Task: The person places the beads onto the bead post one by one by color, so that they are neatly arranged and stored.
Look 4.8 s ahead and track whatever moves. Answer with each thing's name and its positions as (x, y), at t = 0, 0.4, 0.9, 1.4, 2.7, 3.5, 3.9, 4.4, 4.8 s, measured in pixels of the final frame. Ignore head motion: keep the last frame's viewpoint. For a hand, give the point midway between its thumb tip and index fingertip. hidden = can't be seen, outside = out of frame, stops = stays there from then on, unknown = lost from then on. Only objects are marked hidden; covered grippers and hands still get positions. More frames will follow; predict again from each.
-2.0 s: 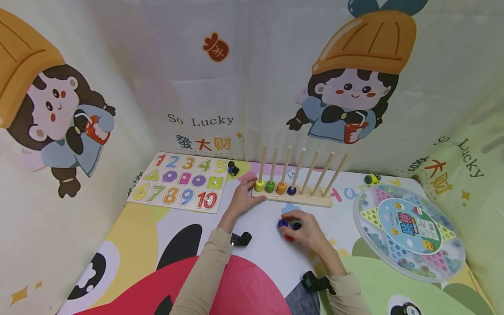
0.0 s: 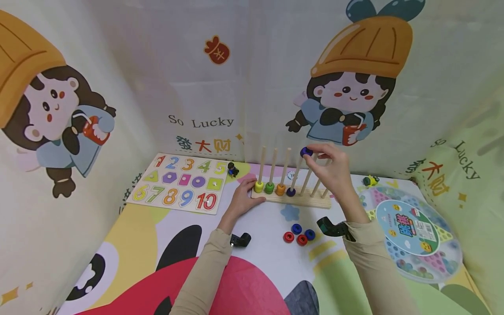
dark purple bead: (306, 152) (292, 189) stops
blue bead: (296, 229) (296, 229) (296, 229) (296, 229) (305, 208) (321, 164) (322, 152) (317, 152) (302, 194)
right hand: (307, 153) (307, 150) (312, 172) (298, 216) (306, 210) (325, 165) (326, 152) (321, 152) (321, 166)

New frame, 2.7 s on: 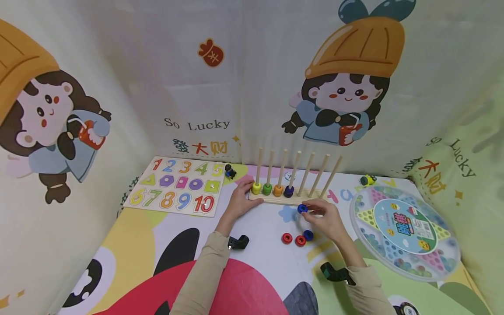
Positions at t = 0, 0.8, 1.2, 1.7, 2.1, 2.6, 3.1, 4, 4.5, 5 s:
blue bead: (302, 208) (318, 165) (318, 152) (313, 152) (299, 195) stops
blue bead: (308, 235) (308, 235) (308, 235) (308, 235) (308, 235) (308, 235) (308, 235) (313, 212) (313, 196) (317, 174)
right hand: (304, 211) (321, 165) (322, 152) (316, 152) (317, 166) (314, 205) (309, 233) (314, 215) (315, 197) (320, 175)

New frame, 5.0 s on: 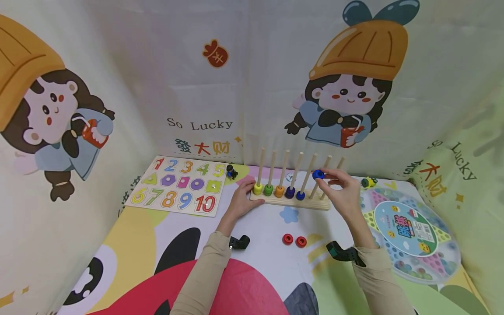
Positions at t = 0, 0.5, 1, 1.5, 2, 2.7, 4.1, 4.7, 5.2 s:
blue bead: (318, 175) (320, 154) (302, 191) stops
red bead: (301, 242) (301, 242) (301, 242) (301, 242) (301, 242) (301, 242) (311, 219) (318, 202) (325, 184)
right hand: (321, 176) (322, 154) (320, 156) (317, 185) (311, 210) (304, 237) (313, 222) (320, 204) (327, 185)

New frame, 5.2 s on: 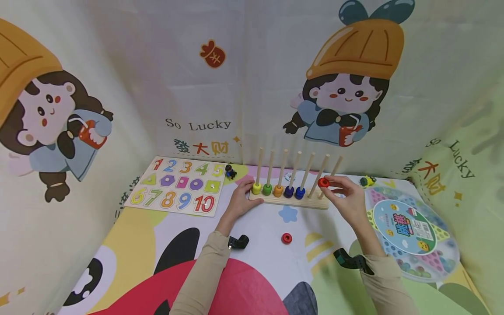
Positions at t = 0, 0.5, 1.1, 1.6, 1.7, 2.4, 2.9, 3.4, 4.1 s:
red bead: (323, 183) (332, 162) (309, 196) stops
red bead: (287, 238) (287, 238) (287, 238) (287, 238) (287, 238) (287, 238) (287, 238) (286, 241) (306, 208)
right hand: (325, 184) (337, 162) (334, 153) (325, 178) (322, 184) (308, 216) (289, 239) (286, 244) (307, 212)

